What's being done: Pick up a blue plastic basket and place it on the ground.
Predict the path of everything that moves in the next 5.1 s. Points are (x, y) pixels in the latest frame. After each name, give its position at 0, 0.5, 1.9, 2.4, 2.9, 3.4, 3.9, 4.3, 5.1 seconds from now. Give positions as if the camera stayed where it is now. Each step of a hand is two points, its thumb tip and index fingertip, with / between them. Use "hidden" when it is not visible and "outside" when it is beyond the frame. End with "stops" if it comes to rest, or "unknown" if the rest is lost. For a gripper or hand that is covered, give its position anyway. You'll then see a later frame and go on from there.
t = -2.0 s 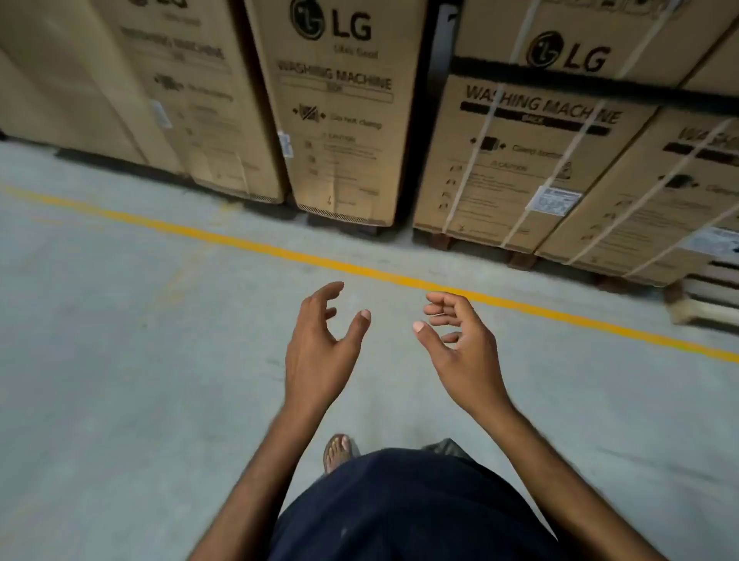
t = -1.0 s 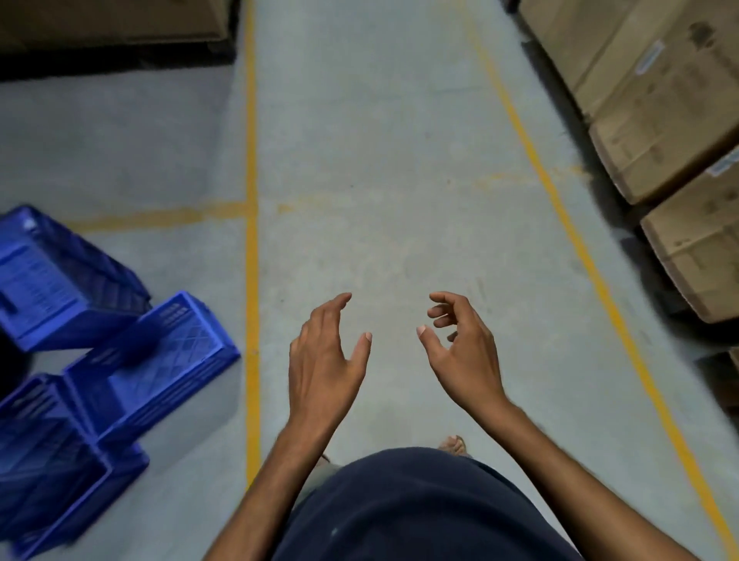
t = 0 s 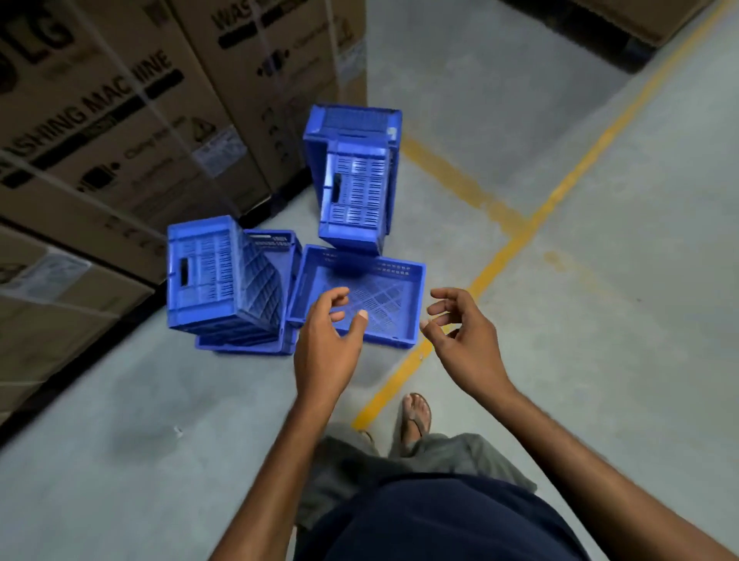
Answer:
blue perforated plastic basket: (222, 281) (222, 281) (262, 280) (257, 283) (266, 306) (301, 360) (293, 353) (280, 355) (287, 395)
left hand: (362, 312)/(350, 293) (209, 279)/(198, 269) (115, 303)/(118, 298) (98, 290)/(102, 284) (113, 287)/(122, 286) (142, 315)/(154, 331) (80, 303)/(102, 335) (59, 291)/(70, 324) (123, 272)/(98, 313)
right hand: (427, 327)/(431, 298) (282, 258)/(286, 237) (165, 283)/(179, 274) (179, 260)/(183, 257) (95, 247)/(117, 253) (109, 345)/(149, 334) (202, 328)/(212, 360) (285, 359)/(281, 387) (338, 500)/(298, 531)

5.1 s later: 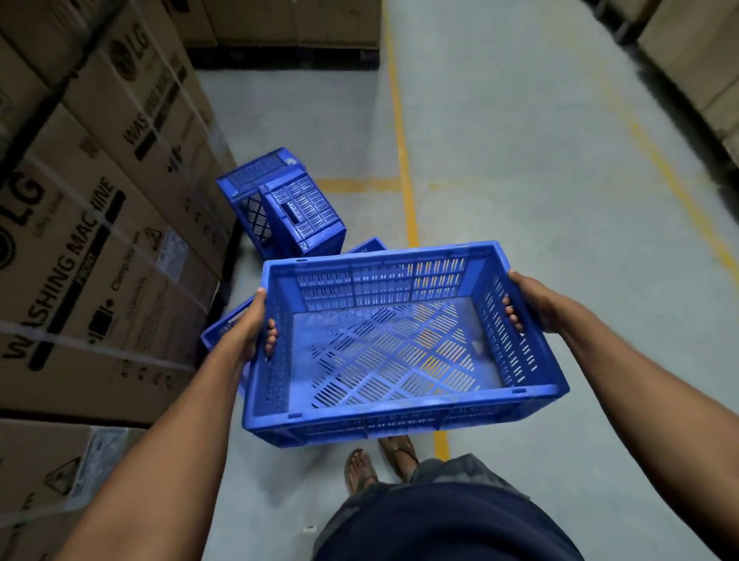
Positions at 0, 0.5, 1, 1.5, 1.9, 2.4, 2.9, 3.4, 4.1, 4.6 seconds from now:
blue perforated plastic basket: (395, 345) (480, 359) (643, 363) outside outside outside outside outside outside outside
left hand: (266, 283)/(272, 322) (390, 254)/(388, 295) (633, 240)/(605, 281) outside outside outside outside outside outside outside
right hand: (511, 271)/(510, 303) (666, 346)/(639, 379) outside outside outside outside outside outside outside outside

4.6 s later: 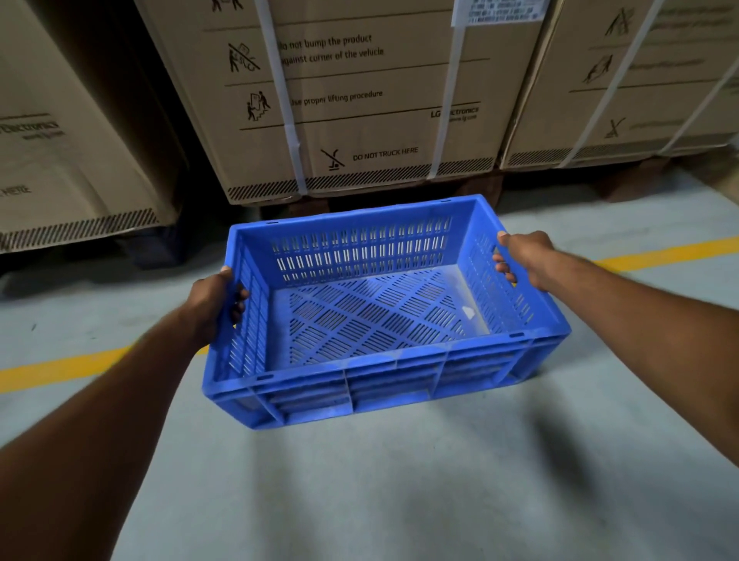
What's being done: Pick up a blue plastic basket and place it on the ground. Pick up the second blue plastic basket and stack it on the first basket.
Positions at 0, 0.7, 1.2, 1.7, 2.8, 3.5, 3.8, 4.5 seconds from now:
left hand: (229, 267)/(242, 288) (222, 285)/(227, 306) (57, 289)/(71, 259) unknown
right hand: (501, 234)/(499, 250) (525, 247)/(522, 244) (680, 240)/(654, 200) unknown

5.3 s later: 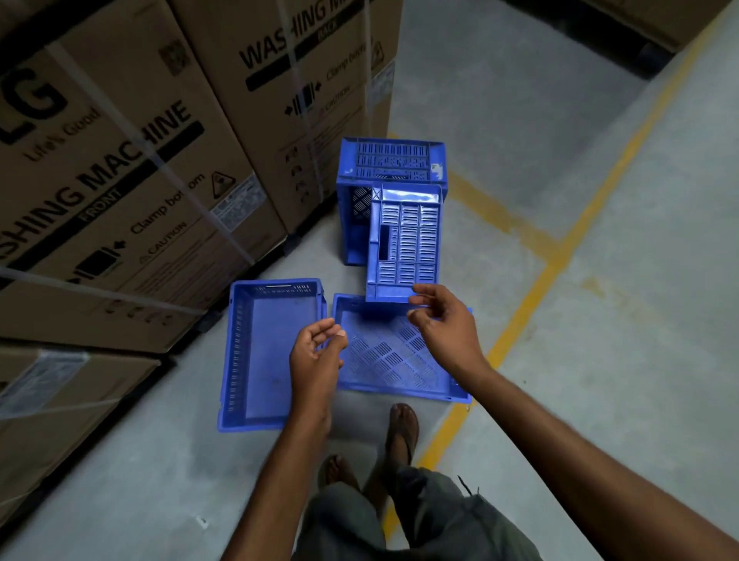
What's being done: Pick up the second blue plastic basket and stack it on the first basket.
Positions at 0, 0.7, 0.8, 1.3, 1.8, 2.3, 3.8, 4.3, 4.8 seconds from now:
blue perforated plastic basket: (404, 246) (412, 252) (411, 253) (431, 249) (492, 302) (519, 354) (442, 348) (474, 388) (531, 475)
left hand: (340, 331)/(333, 322) (332, 270)/(328, 265) (330, 272)/(326, 267) (346, 236)/(342, 230) (362, 250)/(359, 245) (370, 285)/(368, 298) (353, 223)/(347, 273) (438, 274)/(424, 321) (521, 370)/(472, 402)
right hand: (418, 316)/(413, 292) (368, 250)/(376, 238) (365, 245)/(372, 235) (435, 211)/(441, 219) (526, 217)/(525, 224) (662, 247)/(627, 280) (691, 400)/(659, 416) outside/(738, 537) outside

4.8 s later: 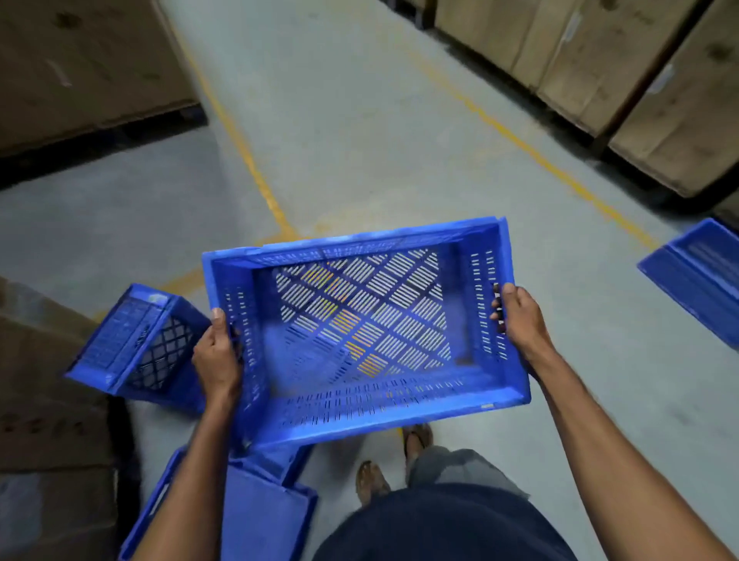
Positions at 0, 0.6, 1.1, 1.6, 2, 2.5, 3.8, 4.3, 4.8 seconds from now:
blue perforated plastic basket: (364, 330) (532, 374) (697, 429) outside outside outside outside outside outside
left hand: (213, 309)/(236, 346) (409, 269)/(414, 298) (592, 274)/(583, 304) (688, 229)/(684, 252) outside outside outside/(728, 197) unknown
right hand: (505, 287)/(492, 294) (729, 405)/(702, 406) outside outside outside outside outside outside outside

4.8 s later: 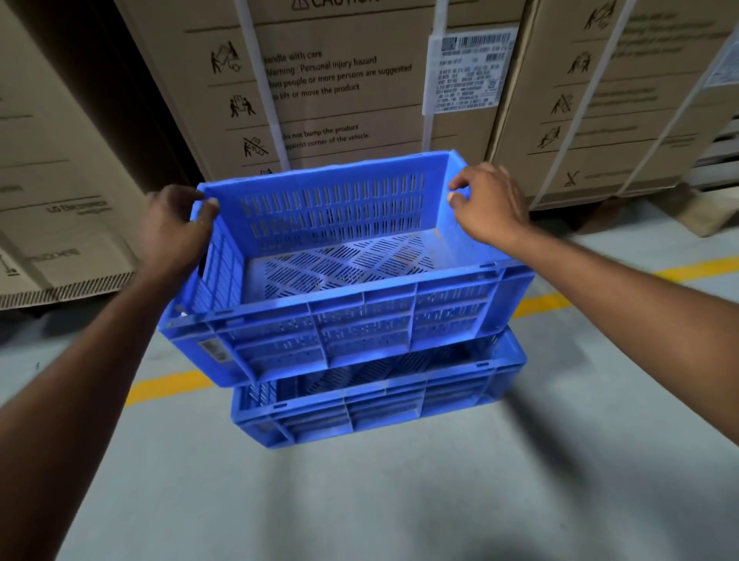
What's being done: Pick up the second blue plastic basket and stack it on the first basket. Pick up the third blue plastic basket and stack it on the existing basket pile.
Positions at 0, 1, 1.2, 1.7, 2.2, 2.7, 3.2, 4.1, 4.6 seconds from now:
blue perforated plastic basket: (346, 268) (355, 274) (353, 275) (360, 277) (358, 277) (367, 300) stops
left hand: (218, 199)/(212, 211) (192, 289)/(183, 300) (196, 299)/(187, 309) (206, 300)/(196, 309) (211, 305)/(203, 303) (198, 287)/(166, 274) unknown
right hand: (454, 194)/(453, 190) (531, 245)/(511, 231) (532, 258)/(510, 246) (545, 265)/(520, 253) (539, 266)/(515, 264) (564, 288)/(531, 268) unknown

